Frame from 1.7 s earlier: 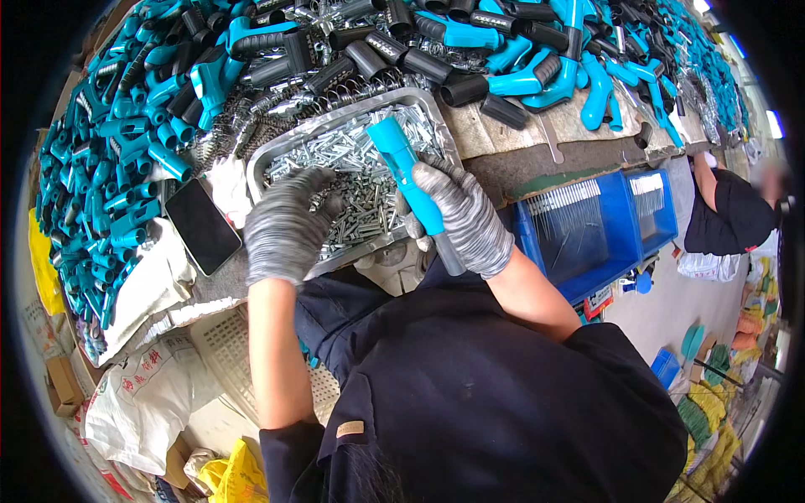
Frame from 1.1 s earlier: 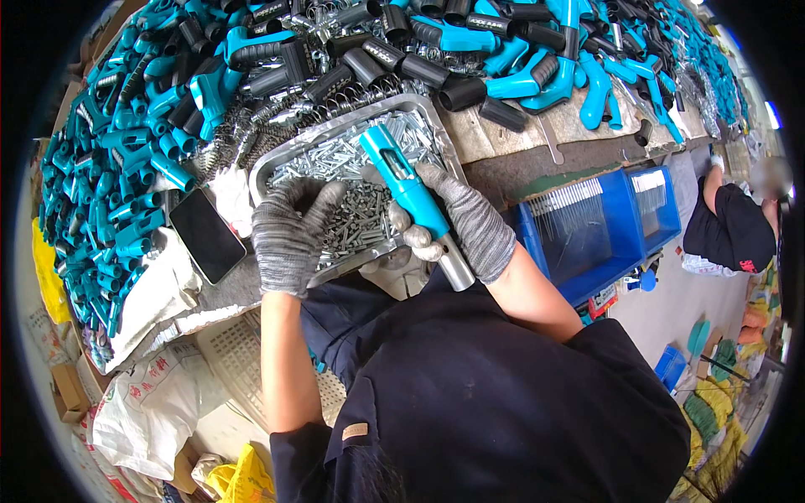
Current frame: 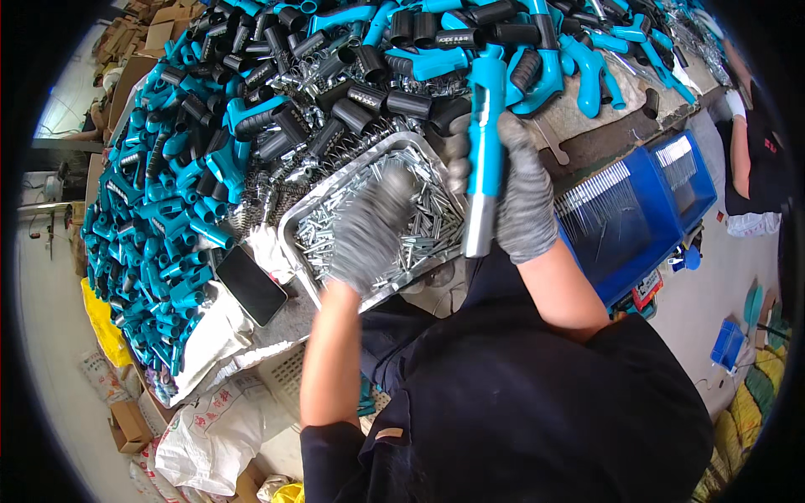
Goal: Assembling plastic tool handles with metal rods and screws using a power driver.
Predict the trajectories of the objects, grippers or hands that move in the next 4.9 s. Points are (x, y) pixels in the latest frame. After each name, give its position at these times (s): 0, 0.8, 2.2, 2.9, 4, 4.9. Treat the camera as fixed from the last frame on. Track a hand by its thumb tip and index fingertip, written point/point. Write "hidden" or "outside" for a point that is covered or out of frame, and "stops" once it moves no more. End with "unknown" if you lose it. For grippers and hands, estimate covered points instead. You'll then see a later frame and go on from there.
teal slotted housing with metal barrel: (484, 145) (415, 255) (429, 239) (435, 229) (438, 243) (442, 323)
black ribbed sleeve: (324, 138) (362, 233) (396, 220) (404, 206) (398, 225) (390, 306)
teal pistol grip with black pad: (253, 116) (253, 116) (253, 116) (254, 114) (306, 145) (279, 269)
left hand: (408, 191)/(395, 182) (353, 214)/(351, 203) (340, 174)/(345, 168) (261, 127)/(261, 95) (326, 141)/(271, 100) (208, 261)/(227, 215)
right hand: (512, 115)/(461, 131) (430, 260)/(420, 276) (404, 234)/(391, 200) (410, 224)/(407, 188) (389, 260)/(414, 207) (400, 279)/(378, 343)

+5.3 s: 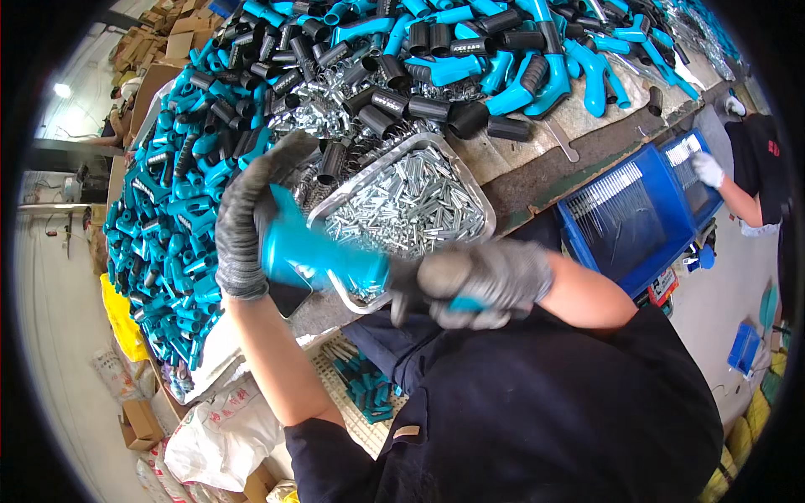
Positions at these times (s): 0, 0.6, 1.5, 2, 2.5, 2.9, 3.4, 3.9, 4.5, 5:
teal slotted housing with metal barrel: (465, 303) (450, 303) (477, 206) (561, 195) (519, 188) (502, 196) (514, 225) (514, 214) (525, 213) (535, 224)
black ribbed sleeve: (407, 277) (391, 295) (465, 177) (605, 144) (589, 191) (567, 184) (588, 199) (578, 188) (583, 186) (589, 172)
teal pistol grip with black pad: (302, 251) (310, 254) (379, 72) (625, 98) (631, 197) (592, 178) (619, 182) (601, 183) (609, 181) (609, 152)
metal nozzle with spring: hidden hidden hidden hidden (294, 118) (413, 223) (423, 262) (415, 260) (446, 254) (480, 274)
left hand: (247, 159)/(296, 140) (271, 148)/(326, 131) (445, 48)/(434, 40) (312, 137)/(314, 117) (298, 124)/(291, 116) (426, 231)/(416, 211) (420, 248)/(427, 268) (450, 256)/(424, 223) (455, 266)/(444, 250) (484, 281)/(475, 266)
right hand: (422, 272)/(412, 308) (400, 307)/(402, 323) (443, 261)/(440, 234) (556, 170)/(531, 175) (500, 193)/(460, 176) (472, 209)/(451, 199) (473, 251)/(458, 227) (481, 231)/(469, 225) (488, 228)/(475, 224) (489, 252)/(494, 245)

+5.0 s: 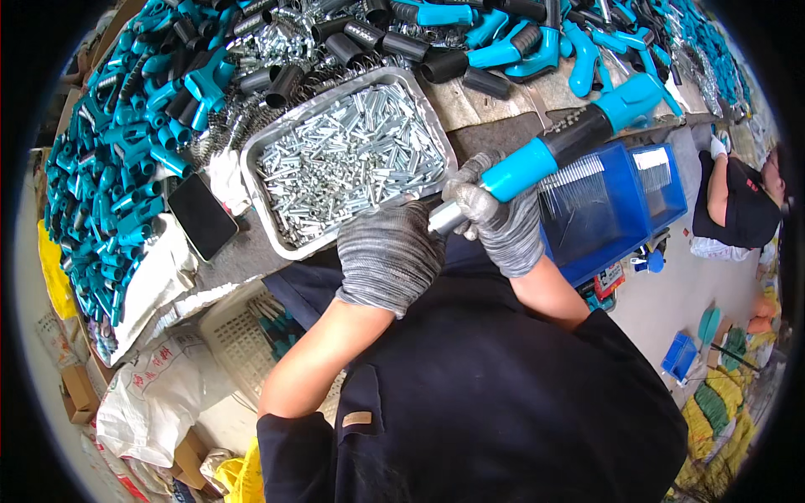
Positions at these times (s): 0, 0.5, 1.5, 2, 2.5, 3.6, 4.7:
teal slotted housing with metal barrel: (507, 177) (408, 254) hidden hidden hidden hidden hidden
black ribbed sleeve: (577, 135) (446, 246) hidden hidden hidden hidden hidden
teal pistol grip with black pad: (631, 101) (492, 237) hidden hidden hidden hidden hidden
metal nozzle with spring: (433, 226) (375, 261) hidden hidden hidden hidden hidden
left hand: (435, 236)/(426, 219) (384, 265)/(382, 255) (412, 232)/(407, 217) (430, 255)/(431, 217) (435, 259)/(418, 246) (161, 251)/(149, 227) outside
right hand: (450, 199)/(454, 195) (493, 260)/(473, 234) (406, 229)/(403, 217) (384, 263)/(391, 246) (441, 215)/(429, 229) (425, 239)/(422, 249) (449, 136)/(457, 153)

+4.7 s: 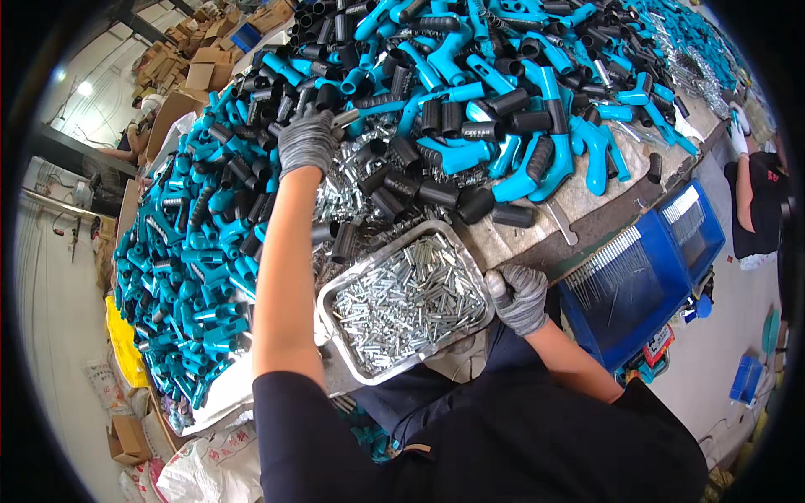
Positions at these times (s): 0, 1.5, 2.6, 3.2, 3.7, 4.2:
steel outer tube: (342, 119) (391, 336) stops
left hand: (343, 136)/(331, 126) (352, 291)/(373, 306) (359, 295)/(382, 308) (363, 296)/(385, 309) (356, 297)/(379, 308) (353, 297)/(377, 308)
right hand: (490, 274)/(499, 284) (447, 293)/(451, 275) (387, 54)/(403, 46) (338, 73)/(363, 64) (407, 59)/(429, 58) (318, 105)/(358, 80)

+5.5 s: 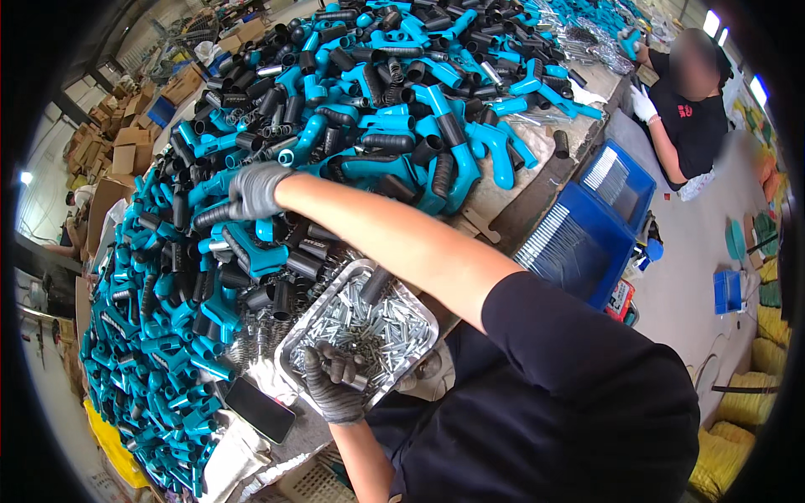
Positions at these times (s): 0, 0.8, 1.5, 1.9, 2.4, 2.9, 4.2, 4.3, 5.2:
steel outer tube: (351, 379) (350, 384) (297, 380) (341, 377) (353, 374) (357, 386) (340, 376) (338, 379) (357, 399)
slotted steel inner cylinder: hidden hidden (353, 364) (364, 375) (298, 349) (360, 350) (325, 344) (322, 347) (349, 366)
thin steel rod: hidden hidden hidden hidden hidden hidden (541, 256) (541, 256) (379, 364)
left hand: (299, 350)/(324, 354) (318, 340)/(343, 344) (239, 380)/(256, 379) (274, 369)/(309, 366) (304, 349)/(334, 340) (337, 373)/(366, 378) (325, 359)/(338, 354) (323, 358)/(336, 353) (376, 387)/(374, 385)
right hand: (241, 206)/(252, 196) (364, 128)/(374, 135) (387, 363)/(371, 354) (376, 395)/(362, 374) (382, 383)/(385, 359) (365, 337)/(354, 327) (543, 251)/(543, 251) (542, 250)/(543, 251) (384, 329)/(380, 330)

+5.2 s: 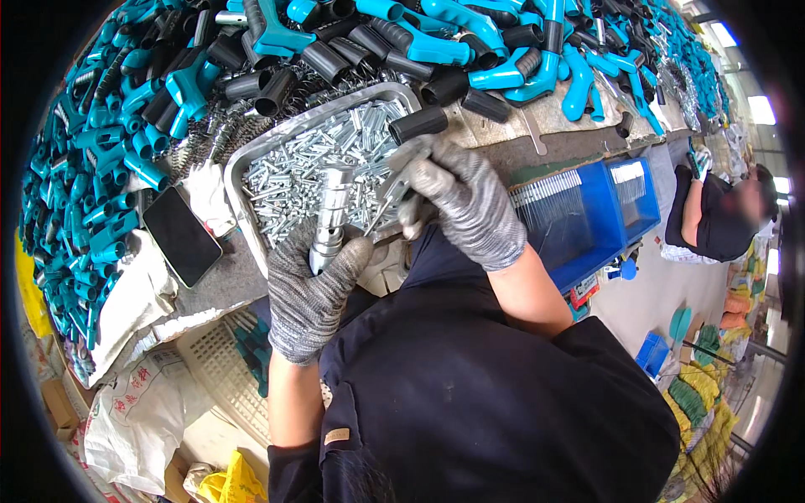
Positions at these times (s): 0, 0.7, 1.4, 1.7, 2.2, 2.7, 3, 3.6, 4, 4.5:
steel outer tube: (324, 249) (348, 269) (339, 235) (322, 218) (312, 202) (310, 206) (321, 238) (333, 268) hidden hidden
slotted steel inner cylinder: (335, 199) (379, 210) (369, 191) (346, 180) (330, 168) (330, 169) (348, 205) (405, 206) (342, 218) (285, 197)
thin steel rod: (384, 209) (415, 155) (388, 163) (365, 154) (344, 145) (347, 142) (371, 174) hidden hidden hidden
teal slotted housing: hidden hidden hidden (376, 3) (374, 4) (461, 43) (454, 146) (389, 216) (333, 223) (279, 206)
left hand: (360, 241)/(356, 238) (345, 238)/(362, 259) (349, 221)/(354, 237) (326, 211)/(331, 226) (315, 198)/(322, 208) (316, 201)/(320, 215) (324, 237)/(321, 256) (324, 237)/(344, 245) (326, 250)/(331, 234) (283, 231)/(294, 234)
right hand: (423, 162)/(403, 167) (406, 170)/(403, 158) (403, 143)/(366, 157) (417, 117)/(393, 113) (368, 17)/outside (478, 34)/(423, 38) (463, 126)/(458, 88) (417, 182)/(410, 174) (363, 193)/(355, 181) (364, 166)/(355, 152)

